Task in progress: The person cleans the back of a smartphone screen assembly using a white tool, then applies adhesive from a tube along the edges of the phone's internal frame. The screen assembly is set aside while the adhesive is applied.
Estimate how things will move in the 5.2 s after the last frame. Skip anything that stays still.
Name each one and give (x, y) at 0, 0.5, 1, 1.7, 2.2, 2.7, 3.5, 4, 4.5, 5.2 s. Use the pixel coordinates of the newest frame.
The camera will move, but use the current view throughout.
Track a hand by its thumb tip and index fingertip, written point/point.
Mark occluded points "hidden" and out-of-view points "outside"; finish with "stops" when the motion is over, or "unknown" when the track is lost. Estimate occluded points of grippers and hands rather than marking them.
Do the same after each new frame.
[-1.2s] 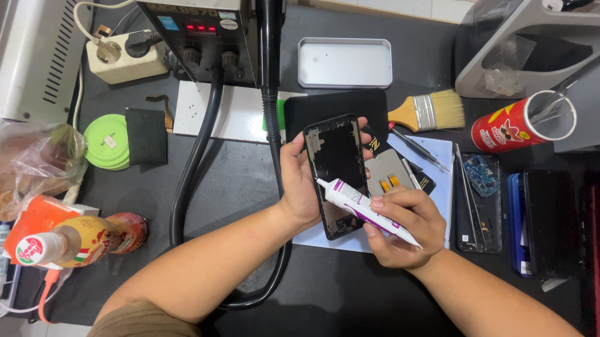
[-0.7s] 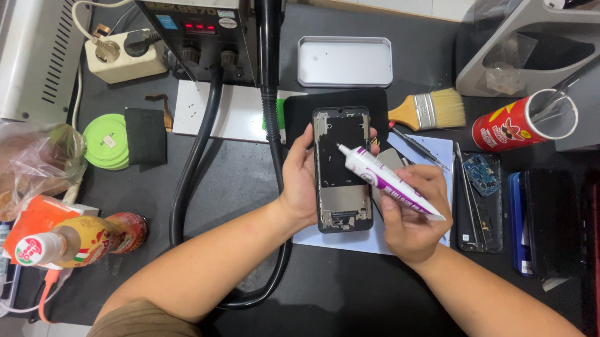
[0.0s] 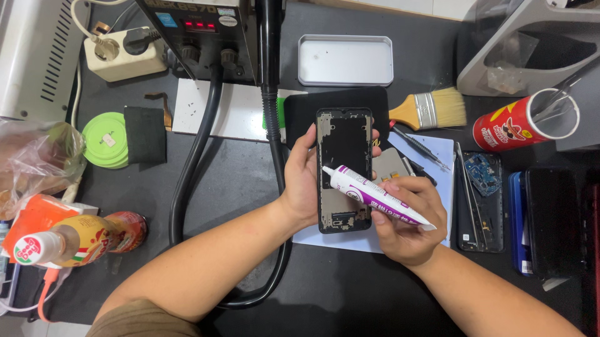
white and purple adhesive tube: (378, 198) (377, 198) (376, 199) (377, 202) (377, 205) (378, 208) (378, 214) (388, 219) (399, 204) (366, 240)
right hand: (374, 209)/(389, 183) (372, 210)/(388, 185) (373, 210)/(387, 187) (376, 213)/(388, 189) (377, 213)/(387, 191) (379, 217)/(388, 193) (380, 223)/(387, 198) (392, 230)/(399, 203) (402, 215)/(408, 186) (374, 250)/(365, 223)

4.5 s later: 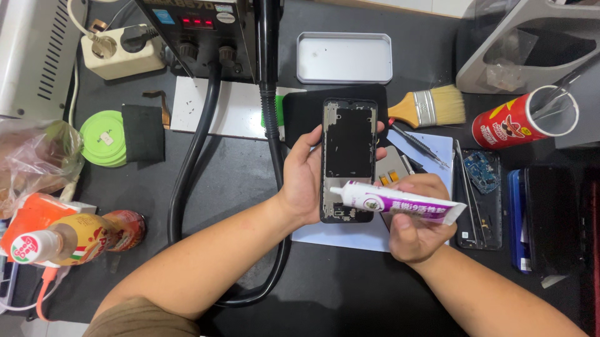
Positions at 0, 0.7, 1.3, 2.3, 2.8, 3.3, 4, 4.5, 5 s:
white and purple adhesive tube: (397, 203) (364, 239) (367, 247) (394, 193) (393, 194) (392, 195) (390, 197) stops
left hand: (320, 124)/(371, 118) (320, 126)/(363, 122) (323, 128)/(366, 122) (328, 125)/(381, 120) (328, 127)/(379, 120) (328, 124)/(382, 120) (327, 126)/(378, 120) (329, 124)/(383, 120) (328, 124)/(384, 123)
right hand: (401, 214)/(407, 185) (373, 249)/(364, 223) (375, 255)/(365, 229) (401, 203)/(401, 175) (399, 202)/(398, 177) (399, 204)/(397, 177) (398, 205)/(393, 179) (398, 207)/(393, 180) (398, 208)/(391, 184)

